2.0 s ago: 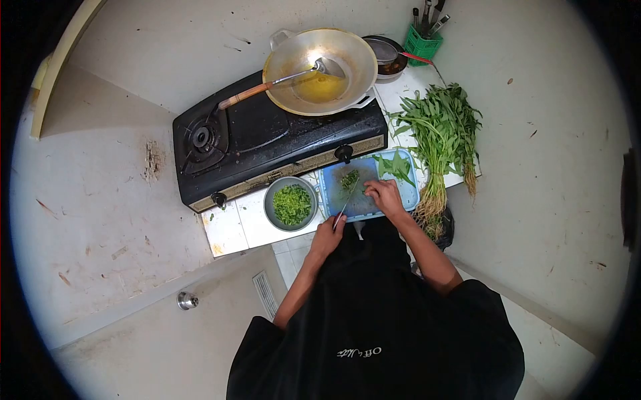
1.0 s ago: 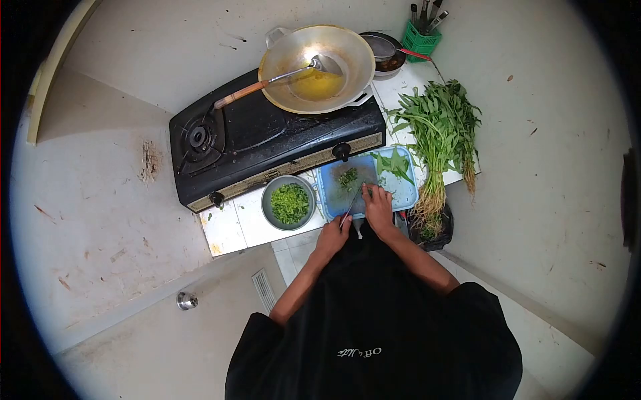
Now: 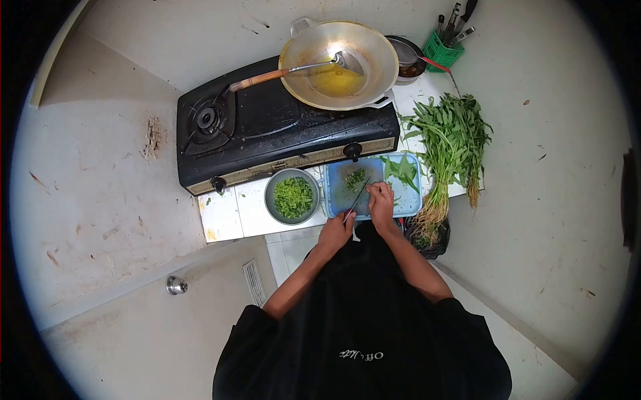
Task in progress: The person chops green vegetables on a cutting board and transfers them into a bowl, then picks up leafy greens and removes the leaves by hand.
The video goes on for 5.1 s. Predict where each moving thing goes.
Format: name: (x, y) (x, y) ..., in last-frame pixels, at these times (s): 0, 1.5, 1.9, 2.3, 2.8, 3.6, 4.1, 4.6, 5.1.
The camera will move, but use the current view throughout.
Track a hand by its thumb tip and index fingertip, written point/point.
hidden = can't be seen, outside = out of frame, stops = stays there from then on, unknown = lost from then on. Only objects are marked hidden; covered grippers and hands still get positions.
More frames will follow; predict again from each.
left hand: (353, 212)/(346, 217) (356, 212)/(346, 219) (364, 206)/(355, 212) (367, 206)/(359, 212) (363, 217)/(355, 224) (364, 211)/(357, 219) (367, 218)/(358, 225) (368, 208)/(358, 213) (369, 211)/(360, 218)

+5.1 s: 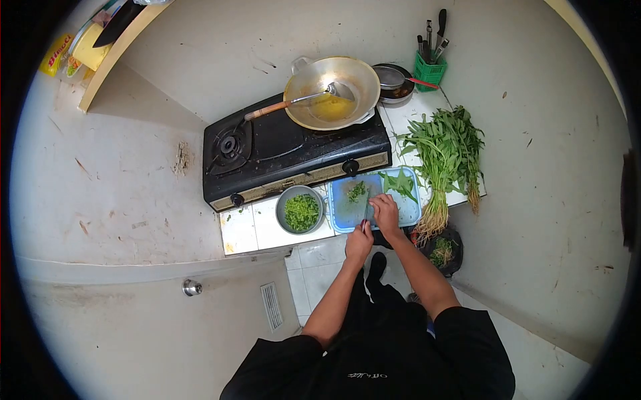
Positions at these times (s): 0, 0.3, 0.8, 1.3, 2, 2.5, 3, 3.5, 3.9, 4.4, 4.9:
left hand: (368, 220)/(362, 229) (369, 219)/(363, 227) (365, 213)/(359, 221) (367, 217)/(360, 223) (357, 216)/(350, 222) (357, 221)/(350, 226) (355, 227)/(345, 231) (358, 220)/(350, 225) (365, 216)/(355, 220) stops

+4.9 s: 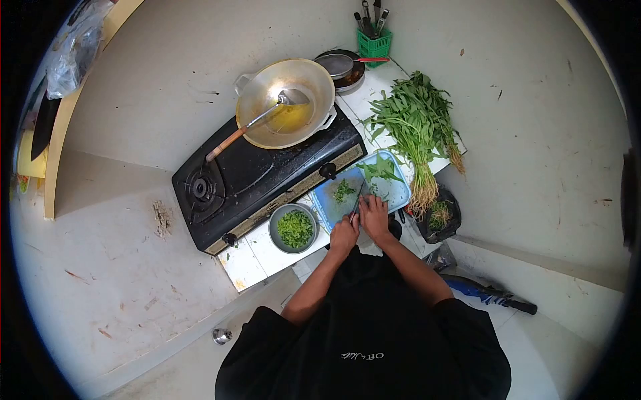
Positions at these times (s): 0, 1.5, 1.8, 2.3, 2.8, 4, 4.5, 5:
small kitchen knife: (357, 203) (350, 215) (353, 214) (355, 212) (353, 211) (340, 212) (341, 211) (338, 218)
left hand: (356, 214)/(348, 219) (351, 223)/(343, 228) (354, 223)/(347, 228) (354, 222)/(347, 228) (353, 219)/(347, 225) (343, 217)/(339, 226) (343, 218)/(339, 225) (340, 225)/(336, 233)
right hand: (361, 205)/(361, 196) (361, 208)/(361, 195) (360, 208)/(362, 195) (361, 209)/(364, 196) (364, 208)/(363, 197) (350, 202)/(351, 201) (377, 165)/(382, 157) (385, 166)/(385, 159)

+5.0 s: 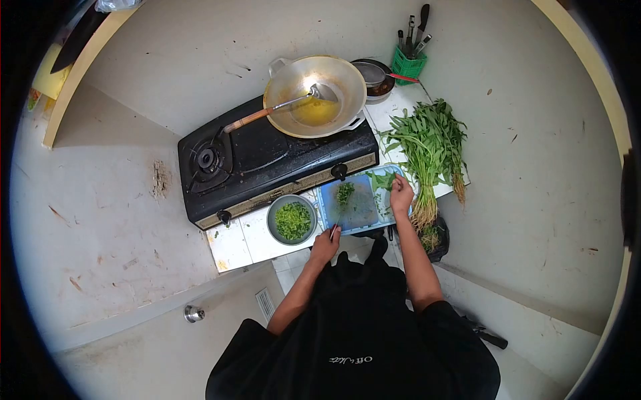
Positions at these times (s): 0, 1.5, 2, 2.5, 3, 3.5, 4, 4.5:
narrow green leaf: (392, 181) (360, 210) stops
narrow green leaf: hidden hidden hidden (384, 179) (388, 180) (360, 209) stops
right hand: (393, 180)/(394, 173) (372, 197)/(374, 189) (368, 207)/(370, 201) (386, 176)/(389, 171) (391, 179)/(392, 171) (364, 214)/(362, 204) (375, 195)/(378, 189) (378, 185)/(379, 178)

